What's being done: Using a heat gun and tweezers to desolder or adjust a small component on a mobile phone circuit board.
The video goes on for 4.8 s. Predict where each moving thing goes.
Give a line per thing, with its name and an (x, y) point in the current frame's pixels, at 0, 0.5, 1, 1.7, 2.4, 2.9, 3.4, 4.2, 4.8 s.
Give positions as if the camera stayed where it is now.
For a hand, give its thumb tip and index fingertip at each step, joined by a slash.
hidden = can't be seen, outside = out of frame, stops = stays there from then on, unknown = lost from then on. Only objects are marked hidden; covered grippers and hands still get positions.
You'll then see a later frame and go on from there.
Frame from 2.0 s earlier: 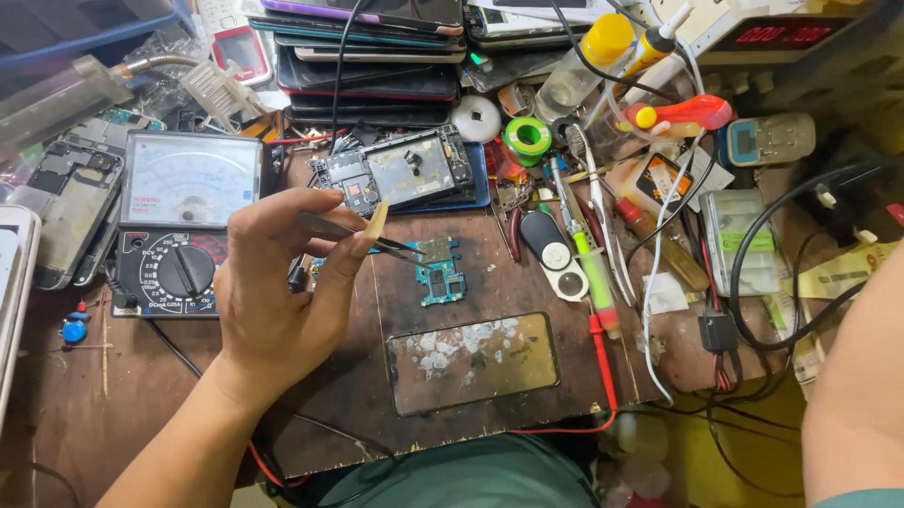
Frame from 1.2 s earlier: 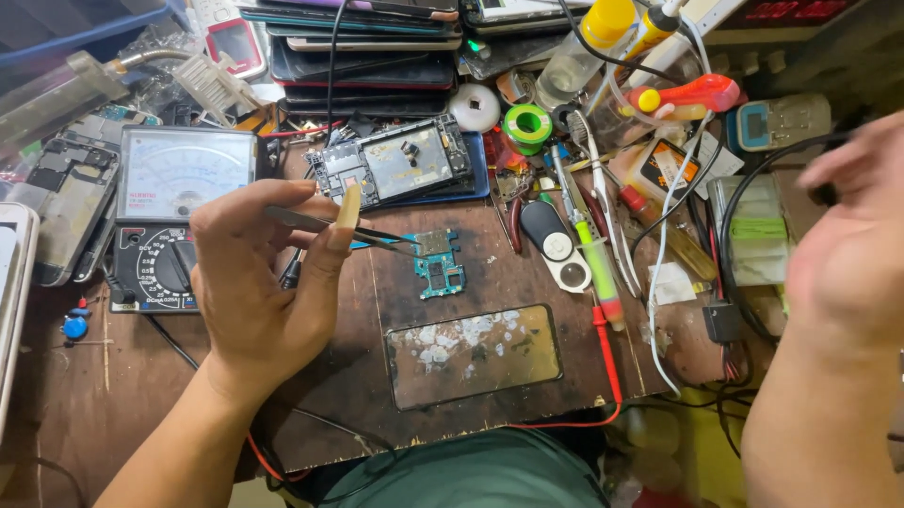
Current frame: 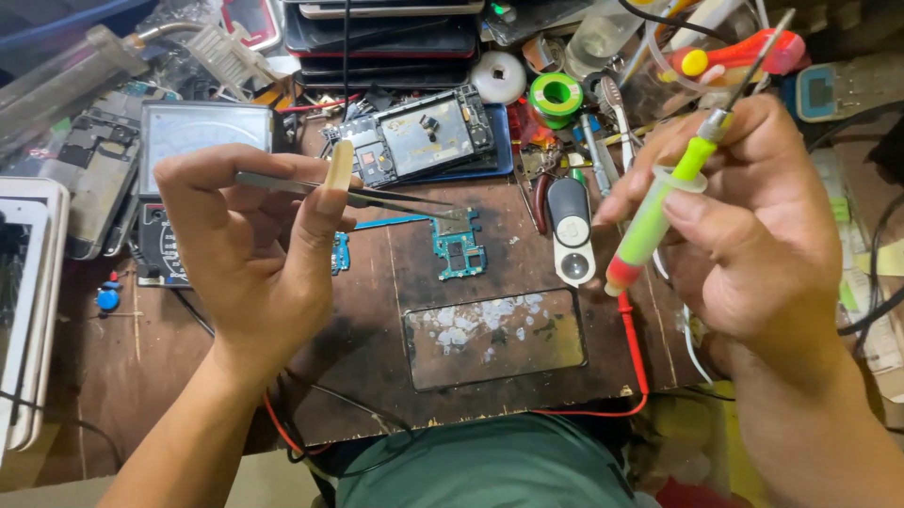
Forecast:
metal tweezers: (353, 196) (363, 269) (362, 260) (338, 227) (376, 275) (391, 270) stops
green flux syringe with red tip: (658, 209) (495, 172) (481, 156) (389, 185) (419, 190) (457, 193) (461, 192) (455, 196) (454, 197)
left hand: (337, 192)/(270, 167) (337, 283)/(293, 292) (316, 274)/(301, 259) (269, 257)/(336, 233) (374, 267)/(362, 285) (386, 266)/(370, 283) (386, 264)/(369, 285) (383, 263)/(359, 290) (378, 260)/(354, 293)
right hand: (661, 199)/(686, 154) (573, 83)/(511, 152) (576, 78)/(525, 111) (549, 90)/(498, 137) (535, 114)/(513, 163) (535, 125)/(524, 168) (535, 125)/(524, 167) (532, 130)/(521, 171) (523, 132)/(514, 172)

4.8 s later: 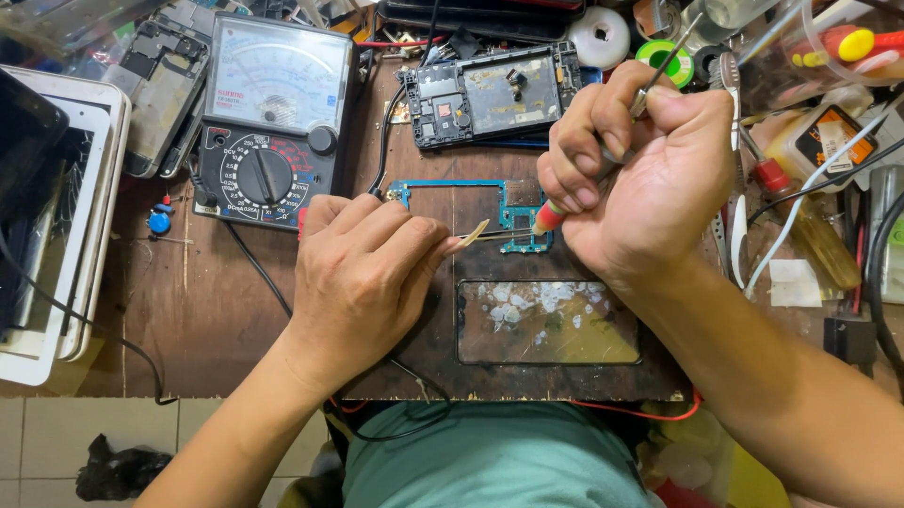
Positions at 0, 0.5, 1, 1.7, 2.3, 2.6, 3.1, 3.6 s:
right hand: (656, 103)/(629, 148) (641, 98)/(613, 142) (650, 89)/(614, 132) (675, 95)/(634, 134) (678, 97)/(637, 138) stops

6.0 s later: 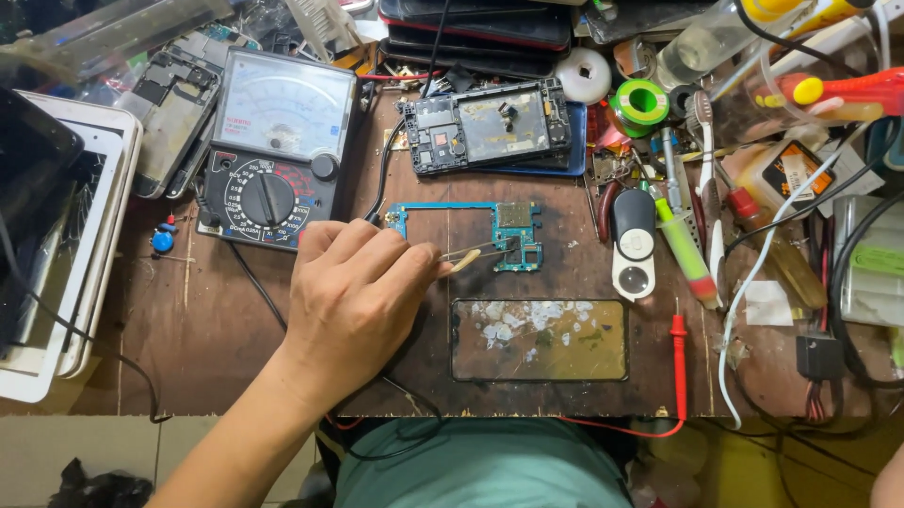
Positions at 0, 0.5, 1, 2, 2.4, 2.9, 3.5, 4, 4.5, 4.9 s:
metal tweezers: (452, 255) (446, 257) (445, 258) (444, 255) (442, 239) (430, 233) (431, 199) (439, 139) (403, 121) (459, 173)
black heat gun: hidden hidden (743, 195) (700, 189) (700, 185) (728, 181) (753, 154) (749, 168) (722, 171) (696, 183)
left hand: (446, 253)/(417, 273) (446, 254)/(411, 283) (446, 255)/(411, 283) (447, 253)/(414, 275) (436, 245)/(425, 245) (409, 248)/(400, 234) (411, 184)/(406, 189) (453, 154)/(413, 89) (403, 103)/(394, 92) (468, 164)/(448, 157)

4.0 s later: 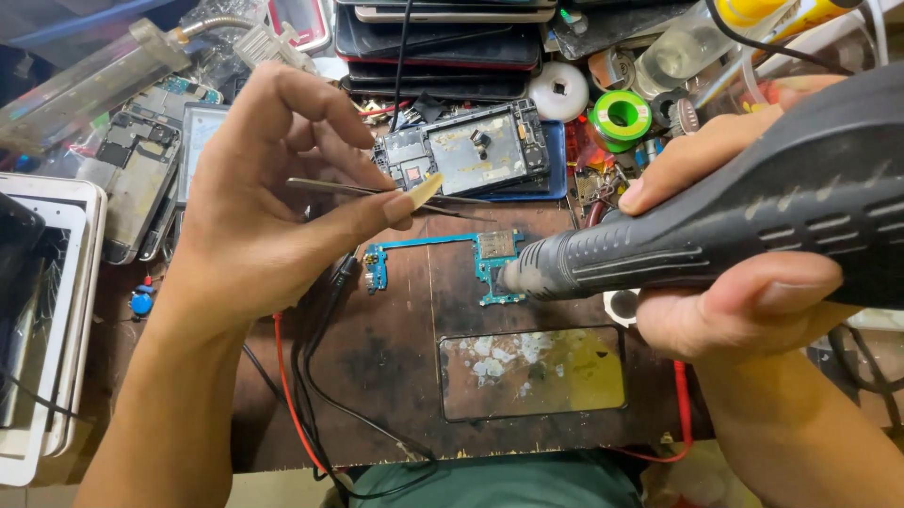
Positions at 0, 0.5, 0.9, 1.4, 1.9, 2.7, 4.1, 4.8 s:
metal tweezers: (395, 198) (357, 181) (423, 227) (429, 230) (434, 229) (437, 234) (454, 276) (449, 269)
black heat gun: (720, 226) (691, 231) (667, 238) (671, 244) (679, 251) (684, 254) (693, 260) (697, 258)
left hand: (413, 210)/(361, 151) (354, 164)/(345, 152) (431, 217)/(409, 211) (438, 215)/(406, 217) (442, 216)/(416, 212) (444, 224)/(416, 217) (476, 283)/(458, 272) (473, 278)/(453, 266)
right hand: (803, 261)/(665, 231) (816, 277)/(750, 155) (797, 260)/(684, 213) (809, 268)/(698, 232) (818, 287)/(698, 231) (823, 290)/(707, 230) stops

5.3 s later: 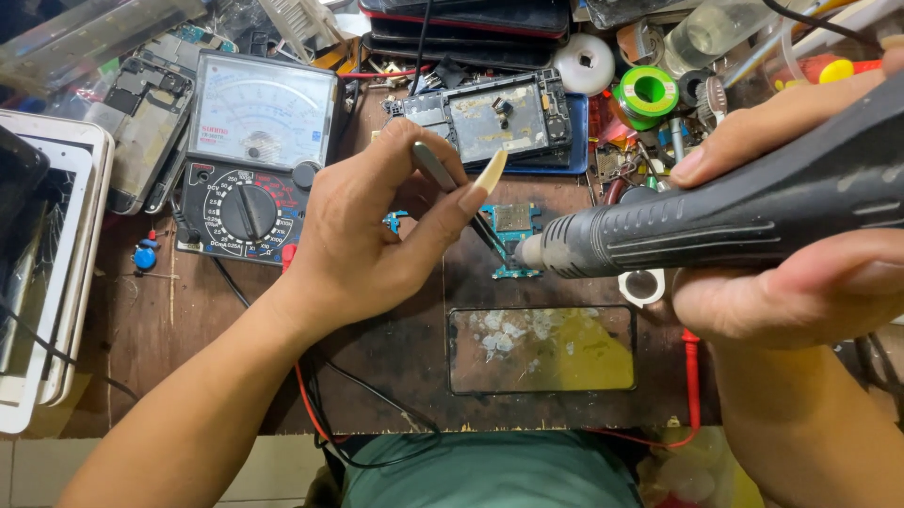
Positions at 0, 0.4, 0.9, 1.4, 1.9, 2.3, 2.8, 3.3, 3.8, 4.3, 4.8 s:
metal tweezers: (466, 203) (456, 191) (462, 194) (453, 184) (451, 184) (452, 185) stops
black heat gun: (734, 219) (727, 216) (787, 200) (826, 187) (787, 185) (778, 194) (774, 198) (776, 198) (790, 198) (822, 194) (799, 200)
left hand: (479, 195)/(454, 188) (469, 175)/(441, 172) (475, 179)/(449, 179) (464, 167)/(439, 168) (463, 163)/(436, 166) (462, 166)/(434, 168) (465, 168)/(441, 173) stops
right hand: (897, 261)/(754, 189) (901, 245)/(739, 188) outside/(768, 172) outside/(857, 108) (861, 216)/(778, 176) (876, 216)/(736, 173) (870, 223)/(746, 154) (892, 209)/(777, 144) (893, 217)/(739, 175) (855, 197)/(710, 205) outside/(768, 197)

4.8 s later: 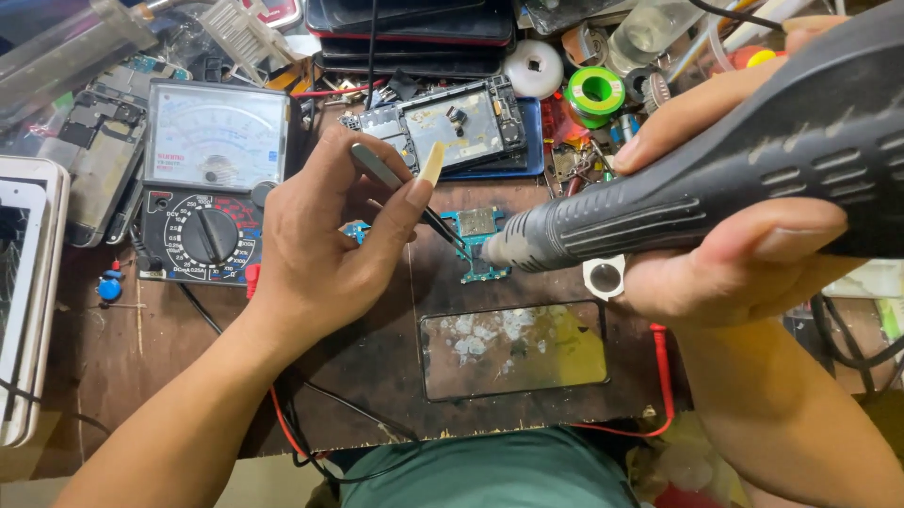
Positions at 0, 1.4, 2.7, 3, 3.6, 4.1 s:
metal tweezers: (410, 199) (416, 202) (428, 215) stops
left hand: (418, 182)/(395, 181) (425, 186)/(405, 182) (439, 206)/(422, 201) stops
right hand: (822, 193)/(690, 185) (800, 174)/(706, 134) (784, 177)/(723, 136) (805, 179)/(751, 127) (786, 189)/(690, 160) (796, 200)/(759, 108)

